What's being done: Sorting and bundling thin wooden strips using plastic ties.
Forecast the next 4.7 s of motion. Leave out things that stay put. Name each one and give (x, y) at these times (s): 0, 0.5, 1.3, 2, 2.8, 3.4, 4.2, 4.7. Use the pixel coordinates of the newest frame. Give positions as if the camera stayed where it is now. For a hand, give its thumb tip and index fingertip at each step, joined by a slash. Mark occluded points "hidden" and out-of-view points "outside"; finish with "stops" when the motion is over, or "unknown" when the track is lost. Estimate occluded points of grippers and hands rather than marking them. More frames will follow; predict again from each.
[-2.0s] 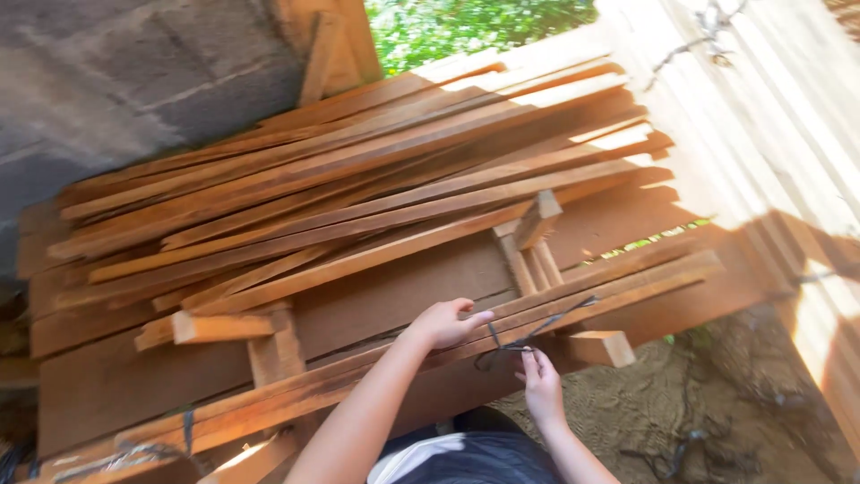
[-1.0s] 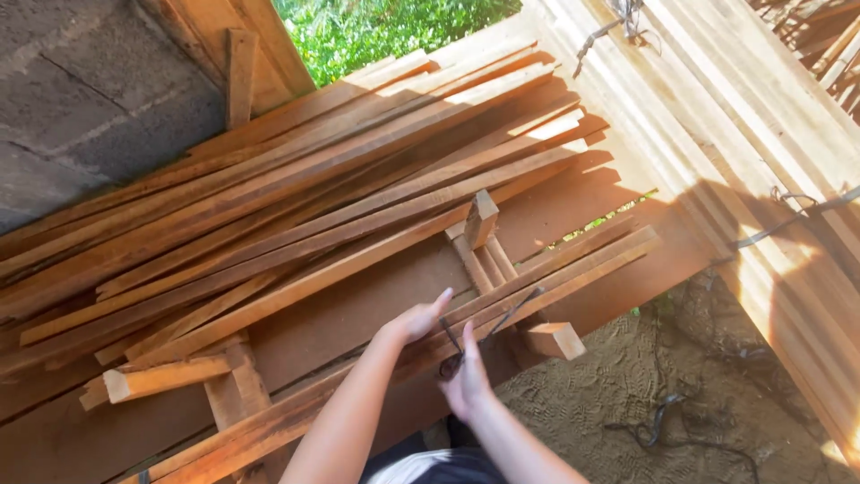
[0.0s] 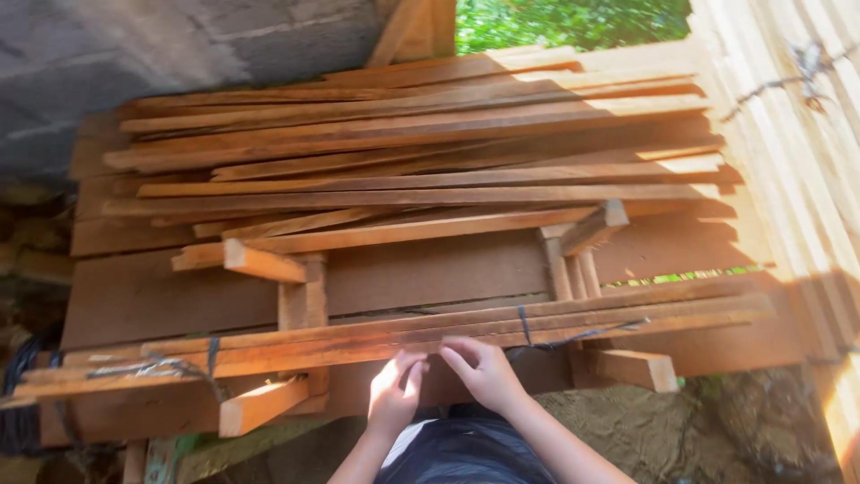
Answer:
left hand: (419, 368)/(423, 359) (314, 349)/(339, 345) (307, 348)/(338, 344) (343, 340)/(367, 344) (471, 352)/(468, 287) (469, 358)/(470, 297) (437, 324)/(419, 297) (399, 306)/(389, 315)
right hand: (448, 355)/(443, 348) (386, 347)/(411, 332) (405, 342)/(422, 322) (423, 362)/(426, 295) (539, 320)/(517, 322) (546, 322)/(527, 325) (472, 309)/(485, 291) (437, 298)/(469, 314)

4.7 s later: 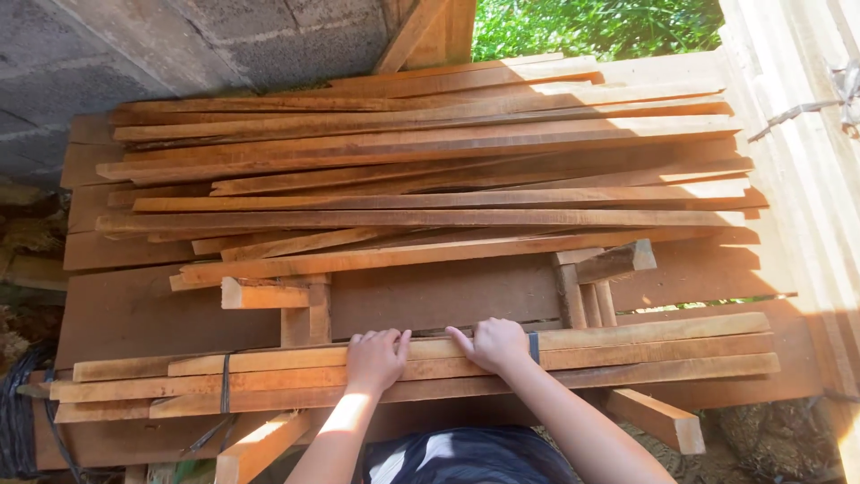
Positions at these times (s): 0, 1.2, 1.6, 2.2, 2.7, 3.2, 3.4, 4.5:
bundle of thin wooden strips tied with two black ties: (390, 370) (385, 369) (387, 370) (386, 370) (390, 361) (401, 381) (396, 388) (406, 384)
left hand: (409, 336)/(399, 342) (390, 354)/(379, 340) (380, 353)/(369, 343) (354, 414)/(346, 409) (408, 403)/(412, 378) (422, 415)/(434, 410) (435, 422)/(438, 411) (402, 411)/(390, 362)
right hand: (452, 334)/(483, 348) (444, 336)/(464, 330) (432, 357)/(458, 346) (440, 363)/(453, 335) (440, 372)/(452, 320) (442, 407)/(457, 357) (445, 404)/(458, 354) (458, 406)/(460, 353)

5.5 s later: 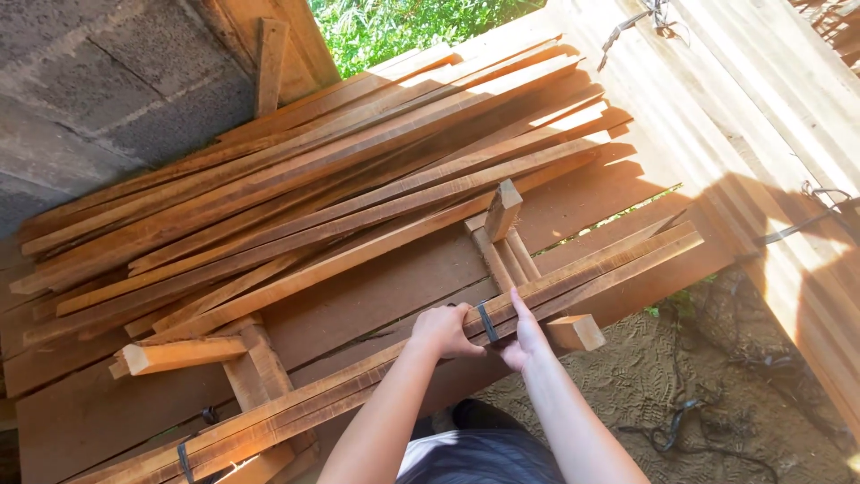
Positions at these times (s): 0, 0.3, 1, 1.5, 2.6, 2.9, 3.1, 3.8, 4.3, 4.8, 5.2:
bundle of thin wooden strips tied with two black ties: (349, 384) (345, 388) (354, 389) (350, 390) (339, 389) (340, 387) (343, 386) (363, 380) (339, 367) (338, 371) (345, 370)
left hand: (485, 354)/(468, 316) (482, 353)/(466, 311) (306, 420)/(345, 425) (283, 424)/(311, 412) (241, 421)/(294, 400) (237, 421)/(288, 403) (241, 418)/(285, 406) (309, 402)/(339, 388) (318, 383)/(333, 374) (352, 382)/(379, 415) (363, 345)/(357, 337)
right hand: (512, 265)/(499, 310) (515, 270)/(503, 309) (328, 403)/(347, 370) (291, 415)/(329, 386) (284, 413)/(312, 381) (276, 410)/(306, 388) (299, 369)/(327, 355) (372, 372)/(389, 346) (383, 377)/(368, 312) (372, 360)/(373, 316) (386, 315)/(395, 313)

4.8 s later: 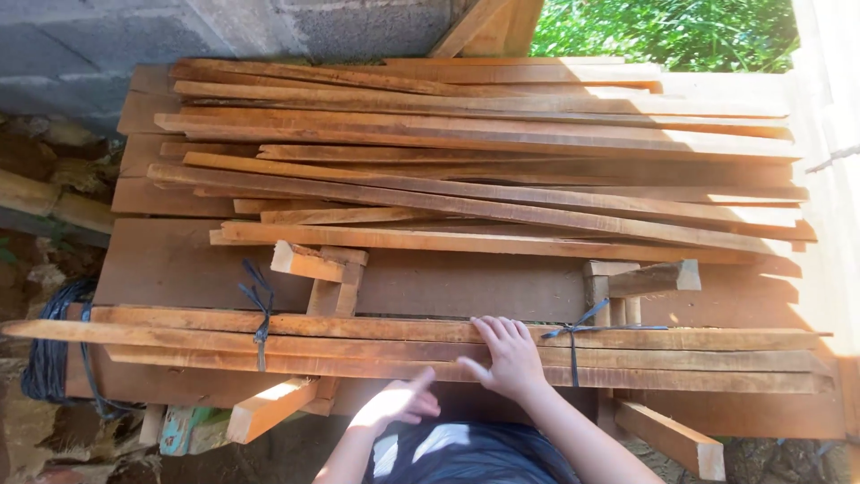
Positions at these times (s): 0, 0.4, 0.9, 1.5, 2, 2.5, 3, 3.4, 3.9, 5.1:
bundle of thin wooden strips tied with two black ties: (419, 350) (424, 350) (423, 355) (430, 360) (423, 354) (421, 355) (410, 368) (399, 357) (410, 355) (416, 353)
left hand: (428, 366)/(435, 406) (455, 339)/(450, 328) (579, 340)/(544, 341) (568, 358)/(548, 341) (560, 365)/(548, 335) (413, 369)/(413, 364) (323, 349)/(354, 358) (324, 346)/(350, 363) (318, 339)/(345, 360) (311, 346)/(341, 363)
right hand: (459, 358)/(476, 317) (487, 322)/(492, 322) (615, 380)/(584, 383) (645, 364)/(601, 379) (630, 382)/(591, 377) (494, 399)/(477, 399) (349, 352)/(384, 340) (349, 348)/(372, 333) (461, 350)/(480, 329) (467, 362)/(496, 339)

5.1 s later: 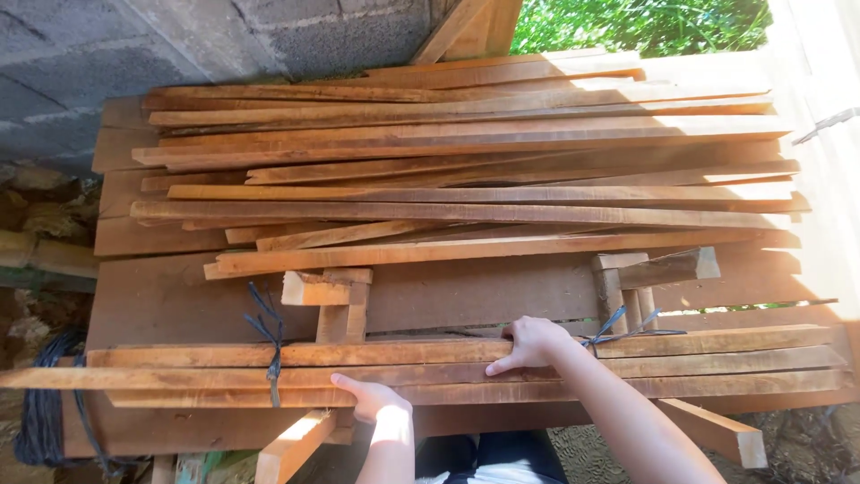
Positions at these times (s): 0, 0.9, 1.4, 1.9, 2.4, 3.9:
bundle of thin wooden strips tied with two black ties: (437, 372) (443, 375) (446, 385) (544, 420) (739, 474) outside
left hand: (329, 380)/(360, 391) (350, 394)/(371, 383) (346, 415)/(369, 401) (387, 450)/(410, 405) (619, 397)/(609, 370) outside
right hand: (491, 376)/(514, 347) (490, 367)/(504, 344) (511, 382)/(532, 355) (668, 471)/(692, 414) outside outside

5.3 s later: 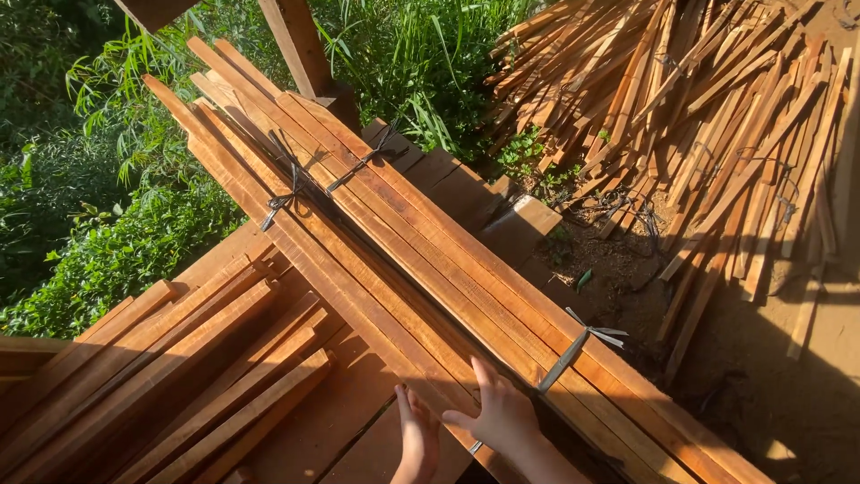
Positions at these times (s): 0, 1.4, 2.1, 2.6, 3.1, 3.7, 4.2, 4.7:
bundle of thin wooden strips tied with two black ties: (376, 320) (394, 323) (404, 334) (409, 331) (408, 323) (400, 313) stops
left hand: (398, 391)/(429, 376) (428, 378)/(452, 378) (419, 373)/(438, 363) (405, 367)/(434, 367) (385, 327)/(396, 324) (411, 405)/(408, 391) unknown
right hand: (444, 416)/(477, 357) (463, 389)/(498, 367) (477, 405)/(507, 370) (521, 336)/(527, 319) (514, 296)/(542, 289) (533, 268)/(527, 285) (527, 288)/(524, 292) (530, 285)/(530, 282)

